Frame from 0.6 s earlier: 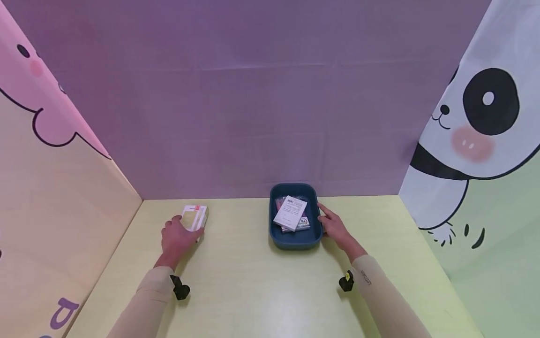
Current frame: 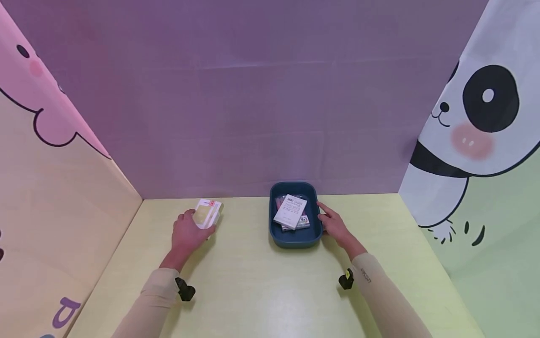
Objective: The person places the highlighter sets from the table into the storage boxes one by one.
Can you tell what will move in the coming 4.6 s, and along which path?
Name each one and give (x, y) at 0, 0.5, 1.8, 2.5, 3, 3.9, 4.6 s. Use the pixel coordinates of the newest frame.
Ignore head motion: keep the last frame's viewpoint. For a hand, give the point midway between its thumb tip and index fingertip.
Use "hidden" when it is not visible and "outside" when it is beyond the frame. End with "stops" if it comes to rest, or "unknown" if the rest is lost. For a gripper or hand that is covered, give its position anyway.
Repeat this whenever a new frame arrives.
white and yellow highlighter box with pink label: (207, 213) (221, 208) (257, 196) (272, 195) (286, 196) (296, 202) (298, 205)
left hand: (199, 217) (213, 212) (246, 200) (260, 199) (273, 200) (283, 205) (286, 208)

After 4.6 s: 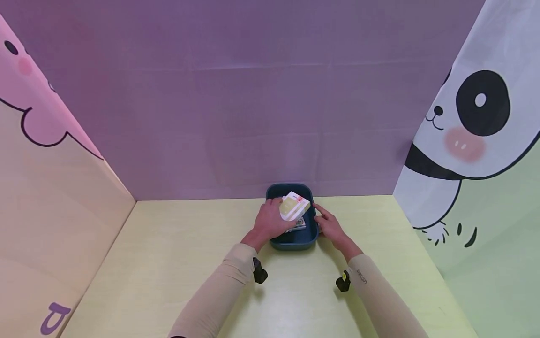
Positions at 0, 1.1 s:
left hand: (282, 209) (261, 206)

